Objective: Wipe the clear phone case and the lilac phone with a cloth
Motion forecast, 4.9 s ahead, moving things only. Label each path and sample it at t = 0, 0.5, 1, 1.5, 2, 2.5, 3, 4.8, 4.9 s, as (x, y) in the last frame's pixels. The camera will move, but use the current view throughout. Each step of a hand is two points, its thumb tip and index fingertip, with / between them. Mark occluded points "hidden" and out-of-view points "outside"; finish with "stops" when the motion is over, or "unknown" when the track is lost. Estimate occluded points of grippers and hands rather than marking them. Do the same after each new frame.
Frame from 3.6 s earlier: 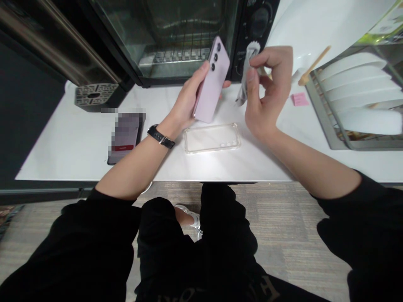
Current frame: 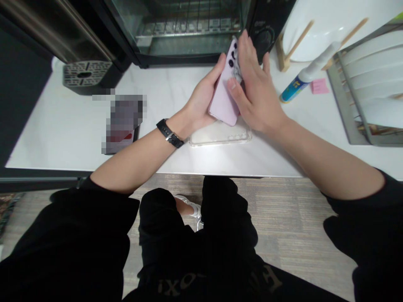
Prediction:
lilac phone: (227, 84) (221, 65) (201, 61) (224, 81) (227, 84) (199, 62) (217, 67) (227, 88) (226, 88)
small grey-white cloth: (238, 69) (211, 97) (220, 85) (237, 77) (226, 80) (213, 104) (227, 82) (233, 75) (232, 75)
left hand: (225, 55)/(257, 46) (196, 48)/(237, 51) (181, 44)/(212, 32) (222, 50)/(250, 30) (225, 59)/(252, 46) (180, 47)/(208, 39) (201, 46)/(224, 37) (228, 55)/(252, 45) (228, 55)/(252, 47)
right hand: (229, 80)/(228, 34) (210, 120)/(188, 83) (217, 101)/(197, 71) (223, 87)/(225, 24) (214, 106)/(206, 45) (212, 126)/(188, 91) (218, 101)/(212, 48) (218, 95)/(222, 32) (217, 98)/(219, 34)

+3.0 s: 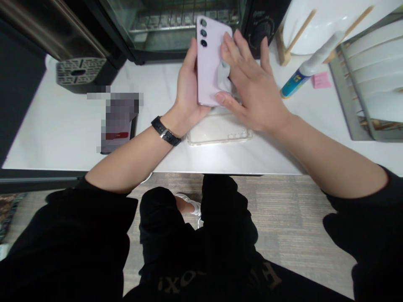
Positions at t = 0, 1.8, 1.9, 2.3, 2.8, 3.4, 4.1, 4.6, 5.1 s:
lilac phone: (214, 61) (224, 84) (224, 84) (217, 70) (208, 63) (224, 88) (206, 64) (222, 73) (224, 83)
small grey-white cloth: (225, 77) (231, 69) (229, 69) (207, 101) (220, 86) (224, 70) (207, 104) (231, 73) (224, 71)
left hand: (197, 39)/(221, 29) (226, 49)/(250, 37) (225, 48)/(250, 40) (195, 45)/(221, 47) (189, 39)/(214, 31) (230, 50)/(252, 36) (186, 42)/(217, 43) (216, 43)/(239, 35) (230, 47)/(253, 36)
right hand: (215, 97)/(208, 41) (215, 91)/(218, 23) (214, 94)/(216, 26) (205, 136)/(185, 82) (211, 103)/(205, 55) (210, 98)/(213, 36) (207, 129)/(183, 86) (214, 93)/(216, 39) (207, 108)/(211, 43)

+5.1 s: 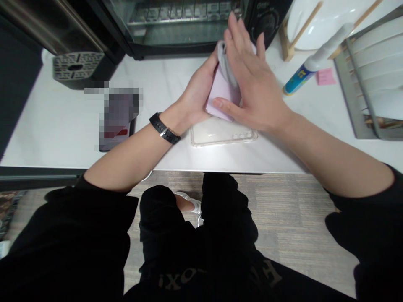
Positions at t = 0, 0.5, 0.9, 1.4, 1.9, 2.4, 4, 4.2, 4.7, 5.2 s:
lilac phone: (225, 79) (206, 58) (203, 54) (228, 83) (216, 71) (205, 60) (225, 69) (216, 63) (217, 62) (228, 72)
small grey-white cloth: (226, 65) (204, 98) (219, 81) (225, 56) (208, 90) (219, 78) (209, 87) (208, 94) (222, 74) (223, 65)
left hand: (232, 41)/(257, 29) (190, 38)/(216, 32) (184, 33)/(209, 25) (235, 58)/(264, 30) unknown
right hand: (209, 104)/(213, 35) (207, 137)/(186, 85) (209, 111)/(196, 55) (213, 94)/(220, 30) (207, 134)/(186, 75) (212, 110)/(195, 58) (208, 132)/(185, 73) (208, 134)/(184, 88) (213, 100)/(204, 54) (213, 99)/(214, 42)

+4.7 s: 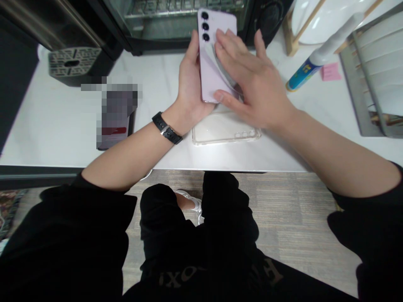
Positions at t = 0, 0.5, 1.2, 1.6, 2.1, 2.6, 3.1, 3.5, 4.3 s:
lilac phone: (218, 57) (229, 67) (229, 64) (225, 62) (211, 56) (227, 72) (226, 61) (202, 49) (228, 67)
small grey-white cloth: (223, 69) (224, 59) (223, 65) (213, 89) (224, 75) (233, 56) (213, 89) (216, 80) (243, 55)
left hand: (198, 30)/(226, 19) (225, 44)/(254, 17) (220, 36)/(240, 36) (205, 38)/(239, 38) (192, 35)/(221, 29) (223, 35)/(258, 19) (201, 50)/(233, 39) (186, 54)/(221, 28) (223, 35)/(246, 36)
right hand: (214, 97)/(204, 47) (214, 95)/(215, 35) (209, 109)/(209, 40) (211, 126)/(189, 69) (212, 103)/(202, 57) (217, 87)/(224, 24) (210, 118)/(187, 64) (213, 104)/(191, 65) (227, 72)/(238, 15)

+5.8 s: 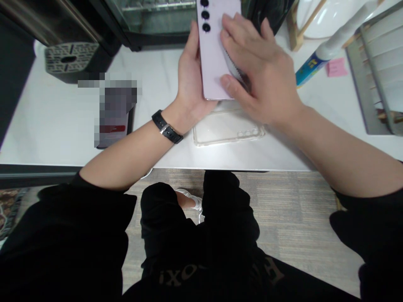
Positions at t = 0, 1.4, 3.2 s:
lilac phone: (219, 49) (232, 74) hidden
small grey-white cloth: (233, 67) (242, 57) (216, 65)
left hand: (196, 22)/(229, 13) (230, 31)/(239, 58) unknown
right hand: (221, 83)/(218, 36) (220, 82)/(237, 7) (244, 76)/(206, 57)

